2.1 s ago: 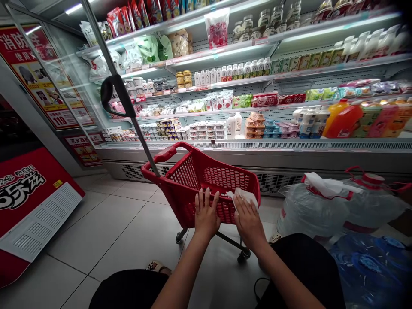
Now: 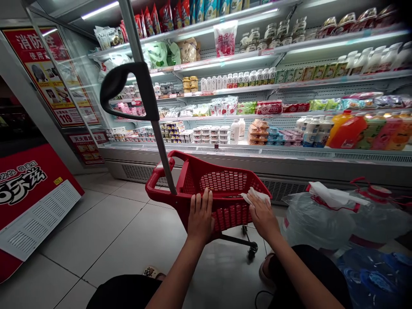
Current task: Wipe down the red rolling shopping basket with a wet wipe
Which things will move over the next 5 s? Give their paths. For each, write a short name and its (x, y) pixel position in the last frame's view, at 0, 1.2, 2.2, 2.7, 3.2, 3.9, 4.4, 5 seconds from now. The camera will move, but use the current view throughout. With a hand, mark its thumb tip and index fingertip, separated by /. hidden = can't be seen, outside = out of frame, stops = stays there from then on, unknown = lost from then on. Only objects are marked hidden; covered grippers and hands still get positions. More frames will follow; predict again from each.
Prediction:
white wet wipe: (256, 197) (221, 197) (239, 199) (238, 201) (225, 200) (227, 202) (236, 206) (235, 207)
left hand: (210, 215)/(212, 192) (208, 212)/(210, 191) (210, 215)/(213, 196) (203, 215)/(211, 196) (202, 214)/(208, 196) (207, 218)/(213, 197) (200, 214)/(206, 192) (214, 212)/(208, 190)
right hand: (250, 206)/(243, 193) (218, 214)/(211, 197) (233, 208)/(227, 195) (245, 208)/(236, 196) (227, 212)/(218, 198) (231, 213)/(221, 198) (239, 212)/(233, 201) (239, 217)/(232, 202)

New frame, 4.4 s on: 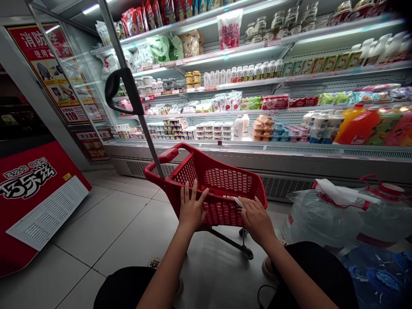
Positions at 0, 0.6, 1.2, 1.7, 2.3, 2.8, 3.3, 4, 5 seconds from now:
red rolling shopping basket: (207, 189) (207, 187) (210, 188) (213, 192) (217, 192) (213, 193) (207, 189) (205, 189) (202, 189)
white wet wipe: (239, 203) (238, 204) (216, 207) (232, 208) (252, 209) (243, 210) (230, 212) (225, 215) (224, 213)
left hand: (203, 210)/(209, 188) (217, 208)/(210, 186) (210, 199)/(204, 186) (216, 210)/(207, 193) (235, 224)/(217, 198) (218, 227)/(218, 207) (220, 226)/(213, 206) (215, 227)/(212, 207) (218, 233)/(214, 208)
right hand: (242, 209)/(236, 197) (242, 213)/(235, 199) (220, 222)/(210, 205) (232, 245)/(216, 226) (258, 224)/(251, 207) (258, 225)/(244, 210) (246, 225)/(230, 212) (229, 232)/(217, 219) (223, 234)/(211, 219)

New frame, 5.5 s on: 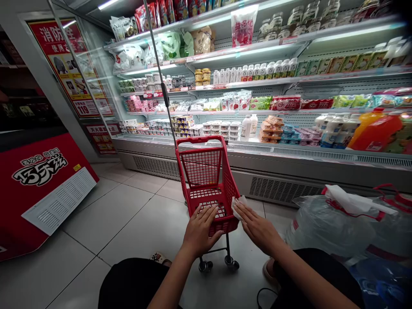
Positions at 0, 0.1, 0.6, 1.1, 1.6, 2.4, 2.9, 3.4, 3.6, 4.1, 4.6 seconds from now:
red rolling shopping basket: (207, 189) (208, 189) (208, 189) (207, 188) (208, 189) (208, 190) (210, 193) (204, 194) (204, 198) (209, 201) (213, 195)
white wet wipe: (239, 207) (232, 210) (236, 201) (236, 206) (234, 209) (232, 215) (246, 187) (227, 212) (227, 211) (233, 204) (215, 221)
left hand: (223, 232)/(220, 208) (222, 232)/(220, 208) (218, 232)/(220, 211) (218, 232)/(220, 211) (215, 232)/(219, 210) (214, 234)/(220, 215) (208, 239)/(216, 225) (197, 239)/(205, 231) (194, 244)/(203, 235) (193, 238)/(201, 227) (207, 236)/(201, 207)
right hand: (242, 223)/(232, 207) (240, 227)/(230, 210) (241, 212)/(232, 198) (239, 222)/(224, 206) (226, 225)/(218, 209) (239, 235)/(225, 221) (249, 197)/(242, 184) (233, 234)/(219, 224) (234, 229)/(218, 221) (229, 220)/(221, 212) (214, 240)/(200, 223)

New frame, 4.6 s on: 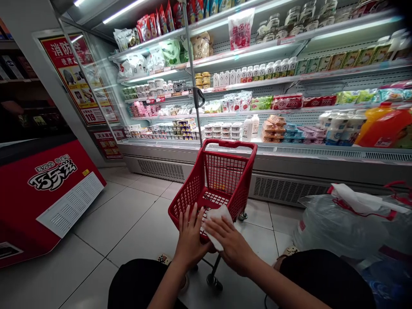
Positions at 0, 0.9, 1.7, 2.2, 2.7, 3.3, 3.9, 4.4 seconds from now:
red rolling shopping basket: (216, 196) (217, 195) (220, 195) stops
white wet wipe: (218, 222) (217, 216) (224, 217) (230, 214) (245, 189) (225, 210) (224, 202) (255, 182)
left hand: (211, 237)/(204, 208) (212, 235)/(204, 205) (214, 238)/(211, 208) (215, 238)/(213, 208) (211, 237)/(208, 204) (219, 230)/(213, 206) (215, 223)/(209, 202) (210, 224)/(213, 203)
right hand: (218, 241)/(204, 224) (221, 234)/(206, 222) (227, 229)/(214, 219) (227, 227)/(217, 214) (245, 199)/(237, 187) (227, 224)/(218, 208) (219, 217)/(214, 200) (253, 198)/(246, 184)

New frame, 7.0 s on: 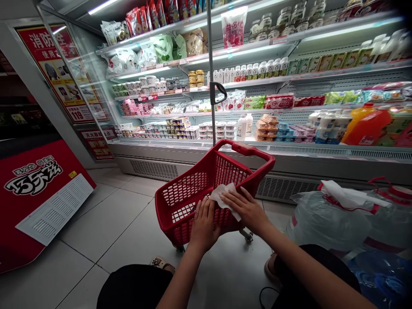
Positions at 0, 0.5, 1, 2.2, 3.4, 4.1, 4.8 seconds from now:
red rolling shopping basket: (214, 194) (213, 196) (208, 196) (206, 198) (220, 192) (221, 191) (225, 189)
white wet wipe: (225, 197) (258, 172) (243, 181) (231, 189) (225, 200) (217, 206) (227, 202)
left hand: (214, 224)/(215, 199) (210, 223)/(213, 200) (223, 210)/(226, 189) (216, 213)/(221, 191) (207, 230)/(213, 206) (195, 228)/(198, 208) (210, 231)/(211, 208)
right hand: (237, 207)/(222, 196) (270, 190)/(255, 171) (265, 196)/(244, 180) (236, 204)/(224, 187) (231, 216)/(220, 200) (224, 222)/(212, 206) (233, 219)/(223, 200)

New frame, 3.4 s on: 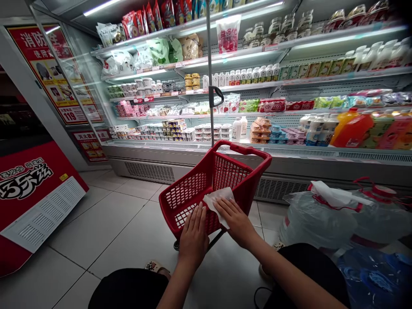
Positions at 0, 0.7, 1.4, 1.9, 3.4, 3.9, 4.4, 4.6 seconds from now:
white wet wipe: (219, 202) (211, 208) (221, 204) (241, 186) (226, 221) (234, 224) (215, 227) (229, 222)
left hand: (202, 231)/(207, 208) (189, 230)/(193, 210) (204, 232)/(205, 210) (201, 234)/(208, 212) (216, 241)/(214, 212) (208, 228)/(206, 207) stops
right hand: (225, 218)/(214, 201) (218, 224)/(206, 207) (227, 220)/(217, 201) (245, 200)/(239, 183) (234, 241)/(220, 221) (243, 249)/(233, 226) (213, 246)/(207, 222) (239, 247)/(226, 225)

